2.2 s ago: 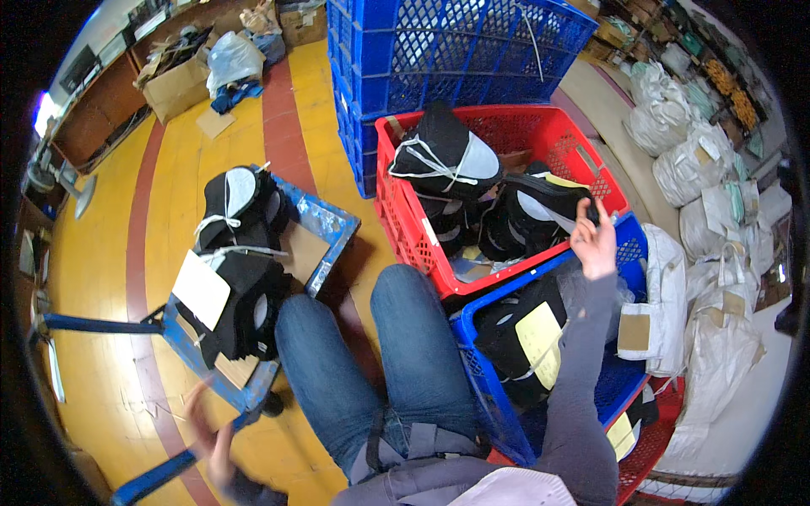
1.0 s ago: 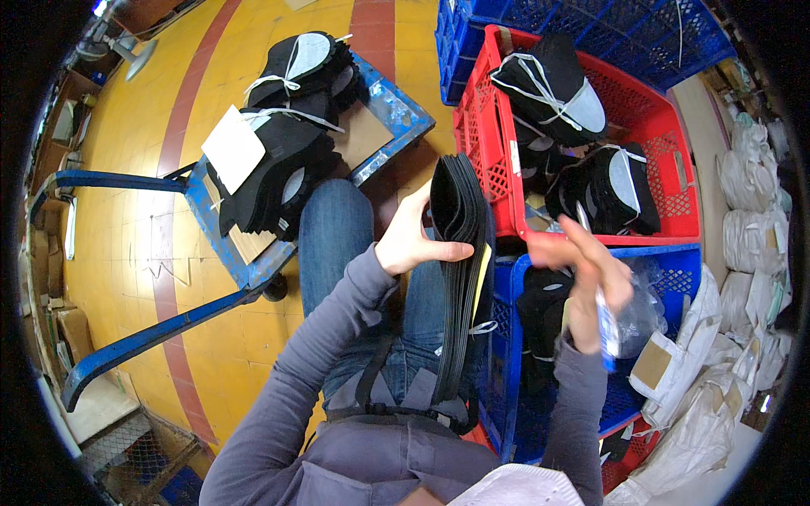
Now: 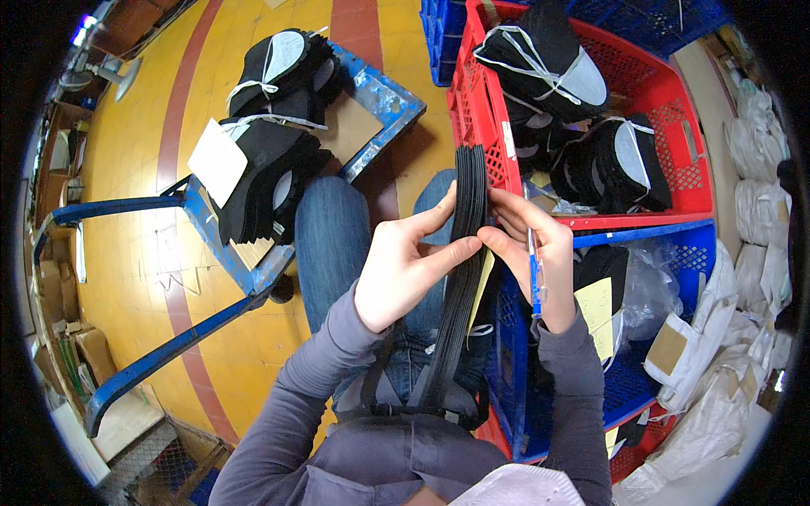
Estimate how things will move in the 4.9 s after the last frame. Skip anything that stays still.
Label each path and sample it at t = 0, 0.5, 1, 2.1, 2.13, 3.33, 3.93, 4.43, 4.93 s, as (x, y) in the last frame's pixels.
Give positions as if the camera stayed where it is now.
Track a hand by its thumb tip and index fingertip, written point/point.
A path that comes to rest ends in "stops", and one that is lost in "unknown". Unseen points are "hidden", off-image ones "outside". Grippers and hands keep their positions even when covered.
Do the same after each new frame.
bundle of black shoe uppers with yellow tag: (463, 272) (464, 274) (464, 273) (441, 275) (441, 273) (456, 271) (457, 279) (492, 282) (636, 218)
blue ballpoint pen: (534, 272) (544, 273) (525, 280) (503, 284) (502, 282) (515, 264) (518, 268) (546, 252) (719, 318)
left hand: (471, 249)/(455, 194) (476, 249)/(464, 191) (470, 246)/(464, 191) (439, 257)/(445, 232) (441, 257)/(446, 232) (459, 259)/(462, 224) (464, 268)/(467, 238) (495, 315)/(509, 263) (405, 259)/(413, 248)
right hand: (482, 233)/(491, 186) (500, 227)/(517, 168) (485, 232)/(514, 176) (475, 249)/(475, 225) (472, 250)/(477, 228) (480, 245)/(489, 225) (470, 250)/(503, 231) (511, 231)/(559, 207) (721, 238)/(738, 231)

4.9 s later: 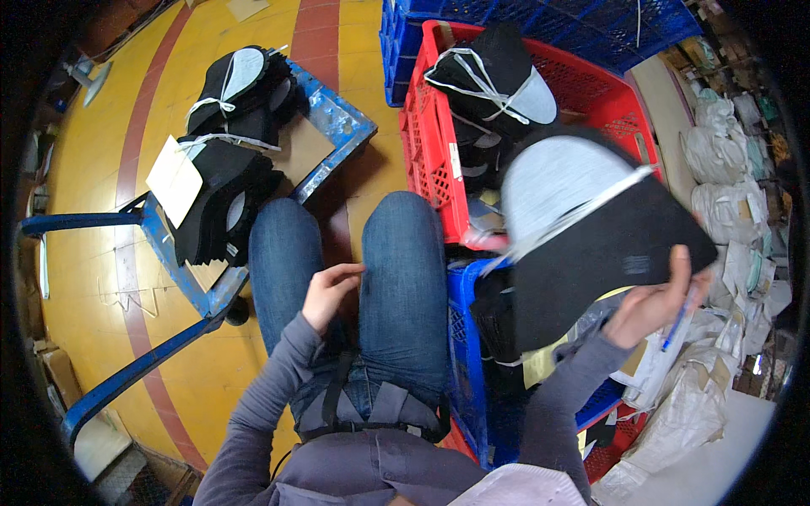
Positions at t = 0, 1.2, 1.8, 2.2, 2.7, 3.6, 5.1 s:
bundle of black shoe uppers with yellow tag: (589, 234) (587, 179) stops
left hand: (359, 280)/(367, 270) (378, 263)/(378, 262) unknown
right hand: (675, 247)/(694, 239) (478, 276)/(479, 244) (453, 280)/(457, 251) (456, 280)/(459, 253) (462, 278)/(464, 253) (641, 378)/(640, 330) (602, 304)/(601, 305)

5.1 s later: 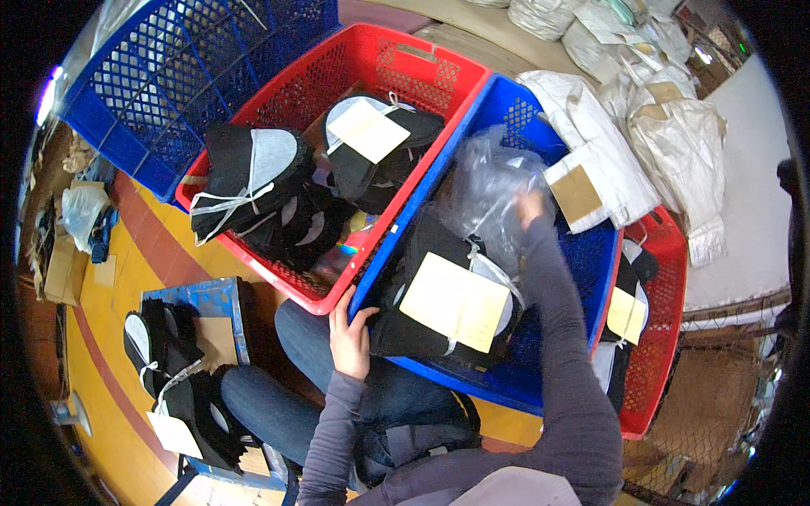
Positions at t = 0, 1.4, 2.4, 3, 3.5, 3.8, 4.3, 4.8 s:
blue ballpoint pen: hidden hidden (778, 342) (625, 169) (274, 371) (203, 458) hidden hidden
clear plastic bag: (491, 190) (465, 258) (264, 451) stops
large translucent plastic bag: hidden hidden (778, 215) (687, 179) hidden hidden hidden hidden
stack of black and grey shoe uppers: (192, 411) (192, 411) (192, 411) (192, 411) (192, 411) (192, 411) (194, 420) (192, 427)
left hand: (354, 329)/(365, 311) (402, 322)/(383, 328) (257, 333)/(255, 314) (253, 365)/(251, 350) (264, 417)/(234, 369) (193, 449)/(196, 435) (215, 448)/(229, 444) (219, 450)/(219, 439)
right hand: (506, 189)/(508, 190) (533, 197)/(543, 202) unknown

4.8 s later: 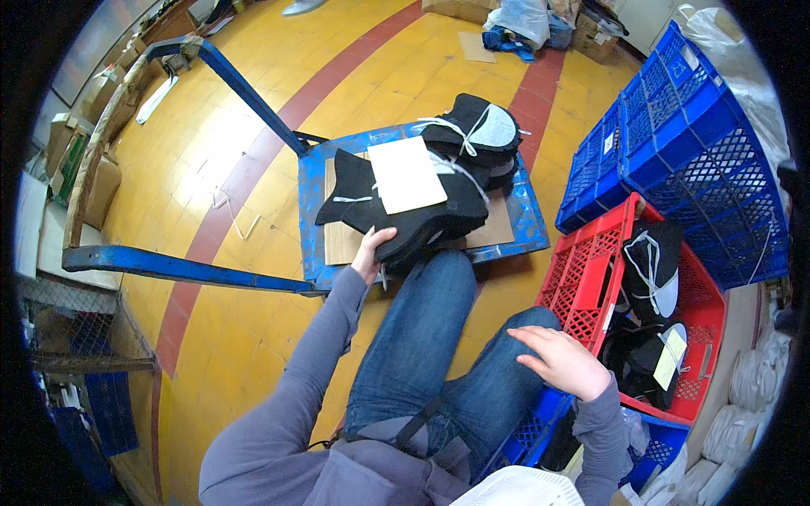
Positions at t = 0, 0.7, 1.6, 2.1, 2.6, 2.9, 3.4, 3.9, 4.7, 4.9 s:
blue ballpoint pen: hidden hidden hidden hidden (390, 319) (396, 286) (404, 240) (411, 204) (416, 198) (416, 198)
stack of black and grey shoe uppers: (411, 196) (433, 331) (432, 327) (439, 322) (435, 330) (427, 332) (419, 369) (419, 367) (439, 370) (437, 368)
yellow paper slip: (406, 175) (443, 312) (440, 311) (500, 213) (505, 226) stops
white fabric tie strip: (456, 168) (461, 322) (456, 322) (454, 319) (452, 319) (443, 319) (430, 363) (431, 361) (471, 382) (476, 396)
left hand: (391, 231)/(397, 228) (385, 352)/(392, 321) (384, 350)/(400, 320) (383, 348)/(396, 300) (386, 342)/(396, 289) (384, 336)/(391, 299) (371, 373)/(376, 344) (403, 211)/(402, 188) (448, 406)/(467, 391) (455, 394)/(465, 387)
right hand: (523, 360)/(518, 330) (500, 337)/(507, 310) (485, 298)/(492, 293) (520, 234)/(520, 239) (476, 337)/(486, 305) (464, 350)/(483, 316) (454, 395)/(474, 374) (462, 385)/(477, 366) (460, 415)/(469, 423) (492, 412)/(489, 418)

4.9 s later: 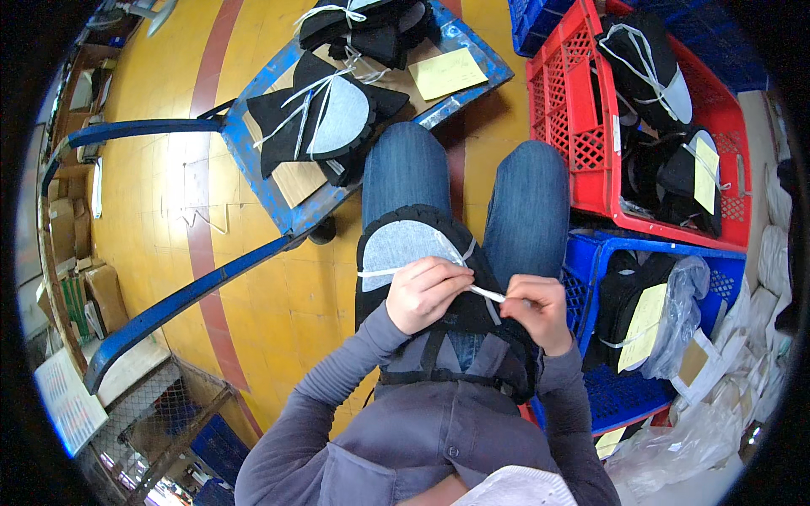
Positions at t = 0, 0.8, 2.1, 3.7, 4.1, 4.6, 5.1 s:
stack of black and grey shoe uppers: (420, 272) (428, 271) (416, 276) (383, 251) (386, 221) (384, 215) (390, 212)
white fabric tie strip: (478, 290) (489, 266) (305, 176) (305, 176) (305, 176) (313, 166) (314, 232)
left hand: (461, 291)/(468, 279) (455, 265)/(457, 258) (365, 277)/(377, 267) (359, 277)/(349, 229) (352, 248)/(360, 235) (358, 240)/(364, 213) (321, 241)/(325, 231)
right hand: (506, 302)/(508, 310) (543, 334)/(552, 312) (457, 227)/(466, 196) (426, 268)/(443, 196) (445, 172)/(435, 173) (460, 215)/(452, 189) (464, 207)/(463, 203)

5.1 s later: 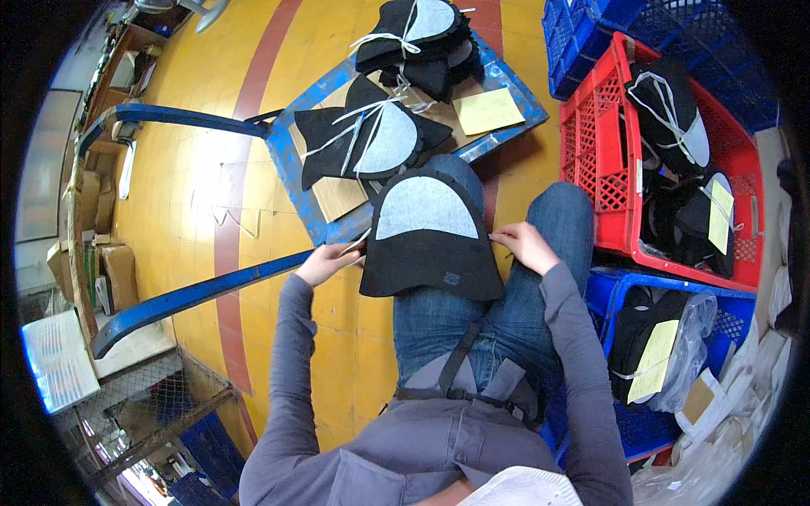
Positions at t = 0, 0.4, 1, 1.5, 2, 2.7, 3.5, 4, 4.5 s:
white fabric tie strip: (359, 242) (499, 239) (413, 247) (448, 245) (470, 236) (476, 251) (454, 239) (414, 237) (453, 231)
left hand: (357, 256)/(360, 247) (313, 250)/(316, 252) (451, 265)/(466, 247) (452, 239)/(460, 237) (457, 251)/(460, 239) (462, 252)/(461, 258) (420, 236)/(424, 238) (442, 252)/(453, 243) (443, 238)/(450, 238)
right hand: (496, 238)/(495, 235) (506, 245)/(515, 247) (537, 274)/(542, 273) (493, 247)/(481, 221) (466, 224)/(466, 219) (469, 284)/(481, 290) (511, 241)/(508, 271) (419, 265)/(430, 265) (458, 244)/(455, 234)

